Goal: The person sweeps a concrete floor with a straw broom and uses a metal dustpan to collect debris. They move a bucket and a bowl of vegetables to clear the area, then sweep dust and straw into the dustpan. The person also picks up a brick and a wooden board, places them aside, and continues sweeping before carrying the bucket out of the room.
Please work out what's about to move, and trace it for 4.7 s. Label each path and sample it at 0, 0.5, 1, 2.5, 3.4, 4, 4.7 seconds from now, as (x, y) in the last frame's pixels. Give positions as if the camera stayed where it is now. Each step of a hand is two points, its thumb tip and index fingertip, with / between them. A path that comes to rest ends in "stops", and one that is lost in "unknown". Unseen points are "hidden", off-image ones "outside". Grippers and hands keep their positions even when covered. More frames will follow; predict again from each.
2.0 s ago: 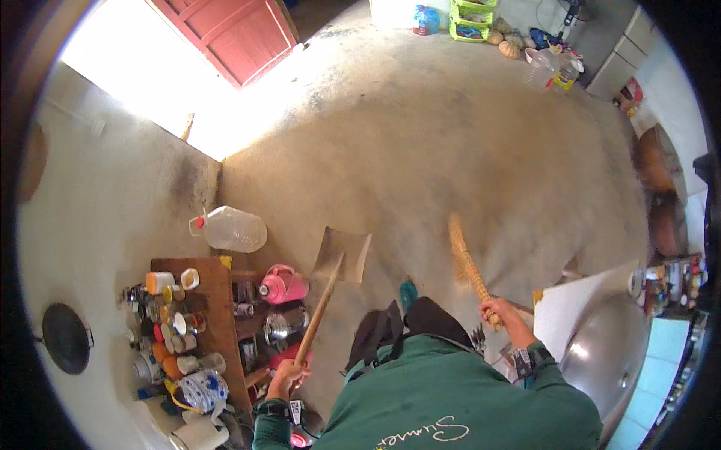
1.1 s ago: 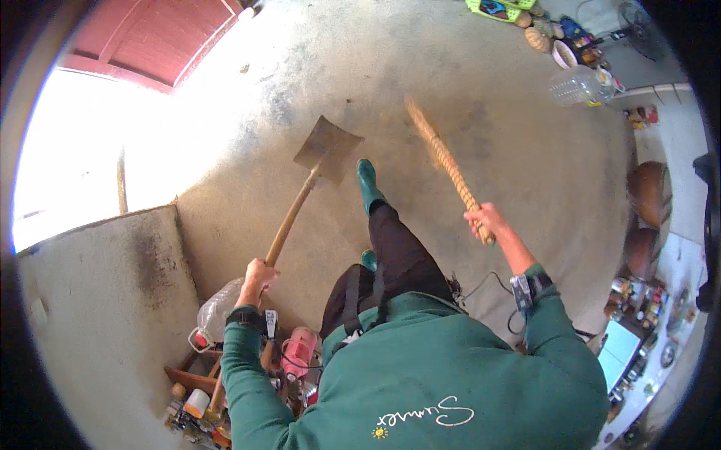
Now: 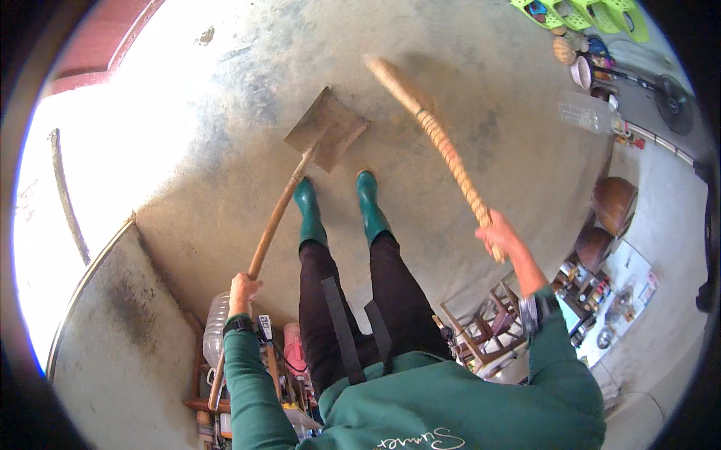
metal shovel with wooden handle: (296, 177) (290, 174) (284, 175) (277, 53) (211, 137) (179, 214) (171, 189)
straw broom: (431, 129) (394, 169) (386, 144) (519, 131) outside (64, 174) (94, 202)
left hand: (260, 283)/(252, 283) (249, 286)/(239, 286) (243, 284)/(239, 281) (220, 241)/(212, 257) (311, 226)/(316, 241) (250, 210)/(269, 217) (204, 157)/(224, 160)
right hand: (478, 231)/(484, 225) (473, 260)/(476, 251) (433, 251)/(435, 244) (516, 170)/(517, 182) outside (66, 139)/(65, 133) (73, 147)/(74, 143)

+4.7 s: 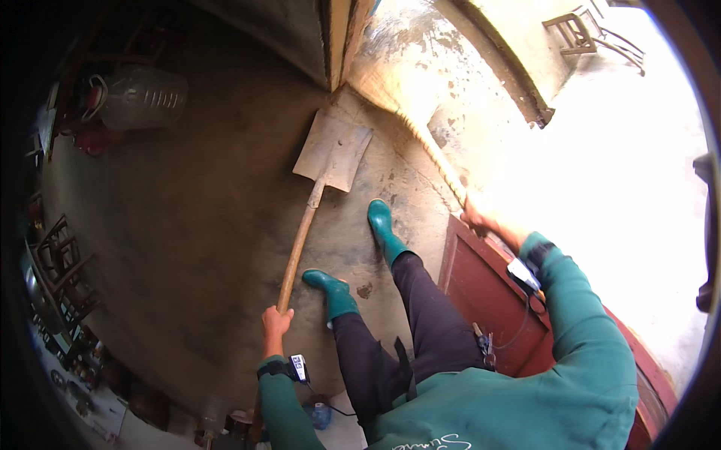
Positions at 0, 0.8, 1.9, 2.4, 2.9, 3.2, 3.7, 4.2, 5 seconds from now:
metal shovel with wooden handle: (312, 204) (310, 204) (310, 213) (349, 205) (362, 205) (367, 203) (346, 200) (344, 204) (334, 214)
straw broom: (419, 126) (465, 105) (414, 181) (492, 174) (494, 207) (473, 200) (492, 183) (520, 168) (521, 157)
left hand: (291, 312)/(280, 313) (290, 309)/(279, 310) (278, 317)/(266, 316) (281, 303)/(267, 300) (285, 290)/(270, 283) (292, 292)/(278, 286) (283, 305)/(268, 302) (282, 303)/(268, 300) (282, 313)/(268, 310)
right hand: (468, 213)/(470, 208) (530, 188)/(529, 184) (473, 273)/(474, 267) (475, 220)/(476, 223) (471, 275)/(474, 275) (491, 303)/(495, 304) (484, 249)/(487, 252) (509, 227)/(510, 231) (532, 242)/(525, 242)

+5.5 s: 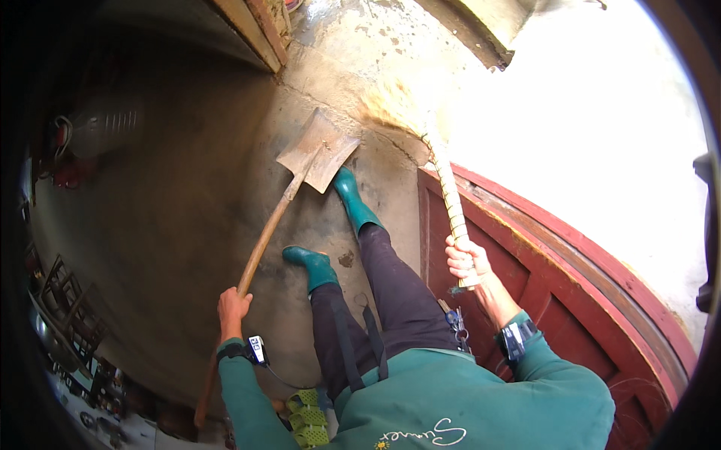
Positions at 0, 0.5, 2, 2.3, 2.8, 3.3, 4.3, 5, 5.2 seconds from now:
metal shovel with wooden handle: (288, 195) (287, 195) hidden (223, 354) (185, 357) (126, 356) (58, 311) (38, 288) (35, 279)
straw broom: (435, 148) (434, 158) (210, 342) (182, 358) (84, 357) (101, 358) (39, 312) hidden hidden
left hand: (251, 296)/(240, 294) (264, 310)/(253, 310) (235, 355)/(234, 346) (227, 363)/(235, 354) (219, 375)/(229, 374) (156, 372)/(166, 373) (80, 338)/(88, 335) (61, 339)/(66, 342) (55, 329)/(60, 332)
right hand: (469, 242)/(458, 243) (469, 253)/(462, 254) outside/(348, 448) outside (127, 408)/(120, 398) (147, 375)/(145, 368) (65, 330)/(66, 328) unknown

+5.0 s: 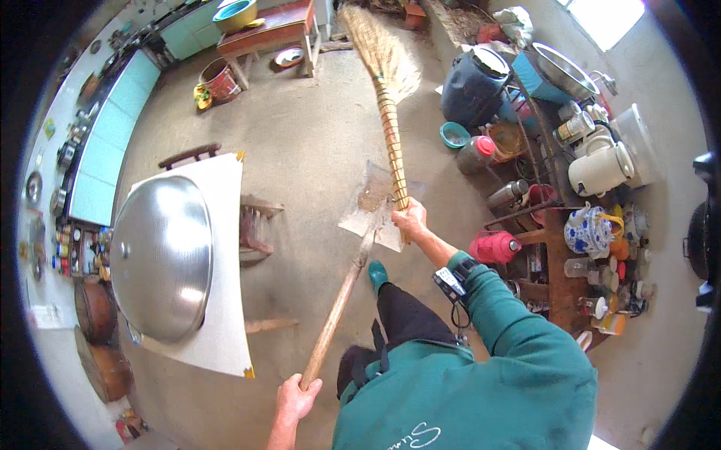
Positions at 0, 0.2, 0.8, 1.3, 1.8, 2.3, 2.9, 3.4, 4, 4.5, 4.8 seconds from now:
metal shovel with wooden handle: (360, 261) (355, 230) (325, 138) (298, 108) (221, 105) (175, 72) (185, 30) (197, 17) (154, 59) (128, 108) (129, 113)
straw broom: (385, 103) (379, 98) (410, 65) (376, 68) (301, 58) (288, 56) (275, 52) (246, 67) (241, 77) (204, 84) (183, 84)
left hand: (320, 386)/(307, 390) (316, 352)/(304, 359) (296, 218)/(287, 225) (307, 160)/(303, 168) (232, 133)/(229, 139) (166, 98)/(162, 100) (161, 50)/(158, 51) (177, 19)/(176, 19) (127, 64)/(124, 63) (107, 109)/(105, 109) (107, 117)/(105, 117)
right hand: (394, 211)/(398, 209) (389, 191)/(395, 190) (409, 106)/(411, 108) (396, 88)/(399, 89) (326, 64)/(329, 63) (302, 55)/(304, 55) (265, 62)/(266, 63) (231, 69)/(231, 73) (221, 87)/(221, 90) (186, 95)/(185, 95) (166, 94)/(165, 94)

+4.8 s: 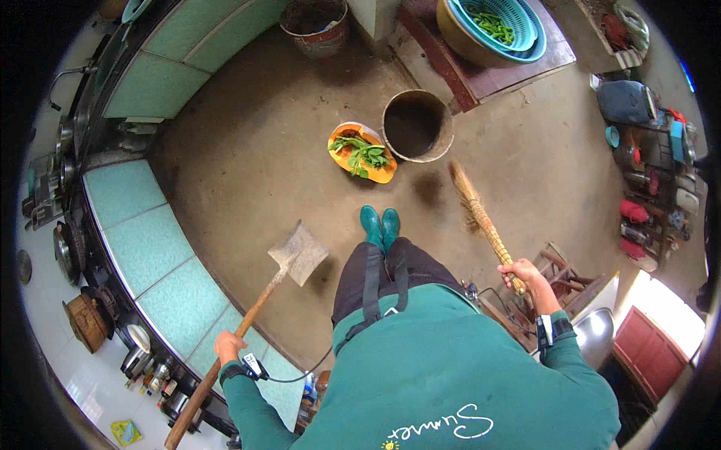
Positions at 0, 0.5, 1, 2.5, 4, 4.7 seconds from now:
metal shovel with wooden handle: (268, 290) (216, 245) (190, 199) (198, 181) (253, 193) (280, 204)
straw broom: (481, 218) (435, 233) (379, 245) (320, 180) (237, 184) (266, 201)
dirty red bucket with pale rim: (417, 126) (417, 126) (417, 126) (417, 126) (381, 104) (262, 109)
left hand: (245, 346)/(235, 347) (185, 298)/(177, 293) (151, 232)/(150, 228) (157, 219)/(150, 222) (218, 252)/(216, 257) (277, 243)/(278, 249)
right hand: (499, 268)/(504, 271) (446, 285)/(451, 288) (375, 300)/(378, 306) (320, 276)/(332, 280) (392, 136)/(388, 140) (289, 121)/(290, 126)

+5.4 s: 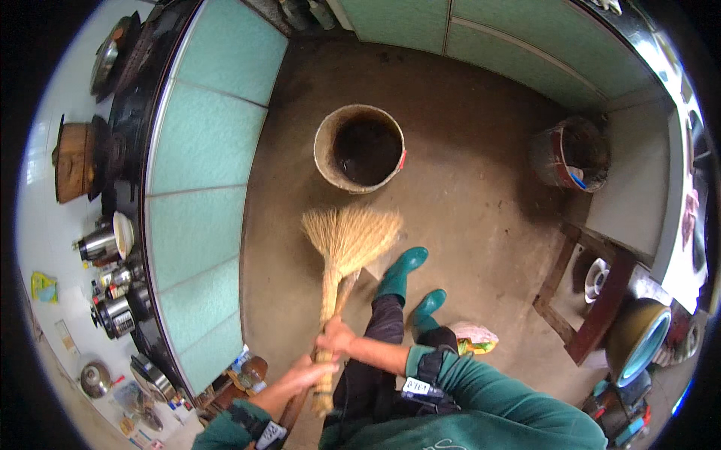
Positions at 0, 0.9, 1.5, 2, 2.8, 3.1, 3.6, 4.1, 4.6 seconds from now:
metal shovel with wooden handle: (342, 297) (283, 281) (305, 269) (299, 237) (282, 237) (284, 235) (298, 229) (321, 225) (348, 258)
straw broom: (332, 281) (415, 91) (298, 40) (310, 31) (466, 83) (505, 124) (530, 216) (567, 252) (551, 302)
left hand: (332, 365)/(329, 367) (262, 357)/(254, 354) (302, 368)/(293, 372) (265, 335)/(251, 331) (222, 305)/(215, 298) (214, 297)/(208, 294) (213, 275)/(208, 275) (218, 261)/(209, 259) (244, 307)/(240, 297)
right hand: (317, 333)/(332, 336) (442, 142)/(445, 150) (308, 51)/(314, 52) (308, 49)/(311, 48) (494, 128)/(486, 132) (481, 147)/(480, 153) (513, 269)/(503, 266) (547, 271)/(541, 269) (517, 322)/(512, 319)

